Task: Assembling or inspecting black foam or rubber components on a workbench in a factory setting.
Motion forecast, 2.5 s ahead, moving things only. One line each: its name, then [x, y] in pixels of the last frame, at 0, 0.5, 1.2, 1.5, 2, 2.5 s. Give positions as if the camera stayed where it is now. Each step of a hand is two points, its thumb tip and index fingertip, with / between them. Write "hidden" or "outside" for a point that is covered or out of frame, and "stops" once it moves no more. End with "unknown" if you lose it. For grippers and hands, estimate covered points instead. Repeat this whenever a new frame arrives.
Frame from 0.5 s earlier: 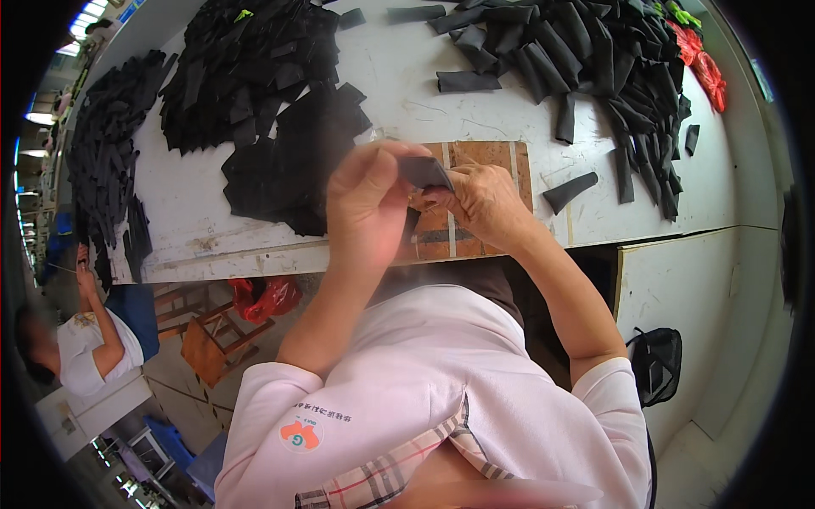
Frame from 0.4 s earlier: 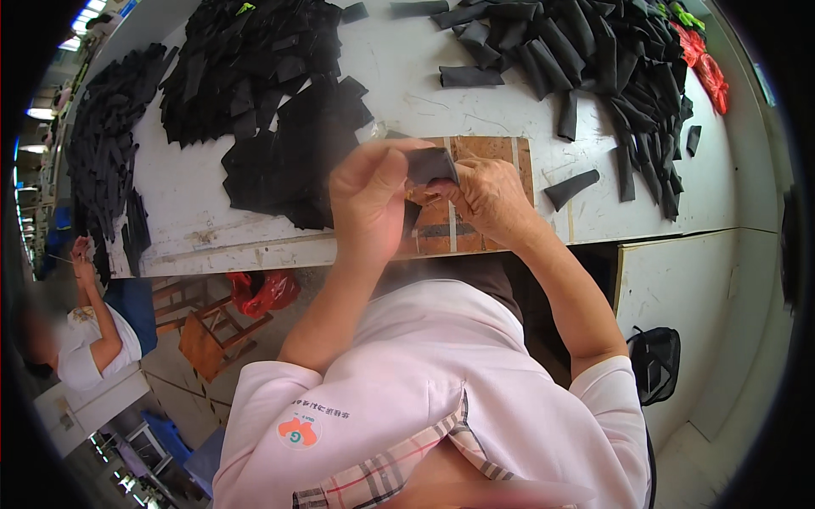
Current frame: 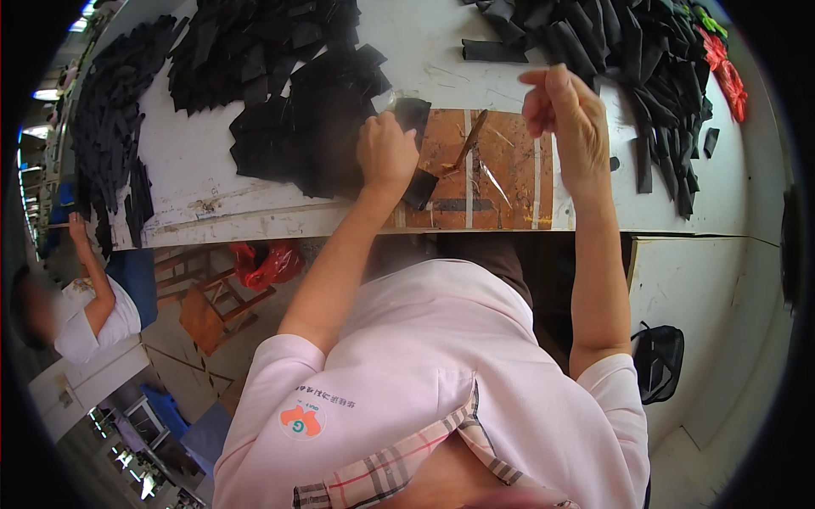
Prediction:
black fabric piece: [409, 121] [439, 153] [419, 154] [422, 153] [423, 152] [430, 151]
left hand: [411, 131]/[390, 117] [441, 155]/[434, 153] [380, 190]/[389, 174] [384, 187]/[390, 176] [392, 187]/[393, 180] [391, 184]/[397, 178]
right hand: [562, 67]/[523, 88] [416, 186]/[417, 187] [422, 151]/[404, 166] [428, 146]/[410, 168] [427, 149]/[413, 173] [428, 154]/[417, 177]

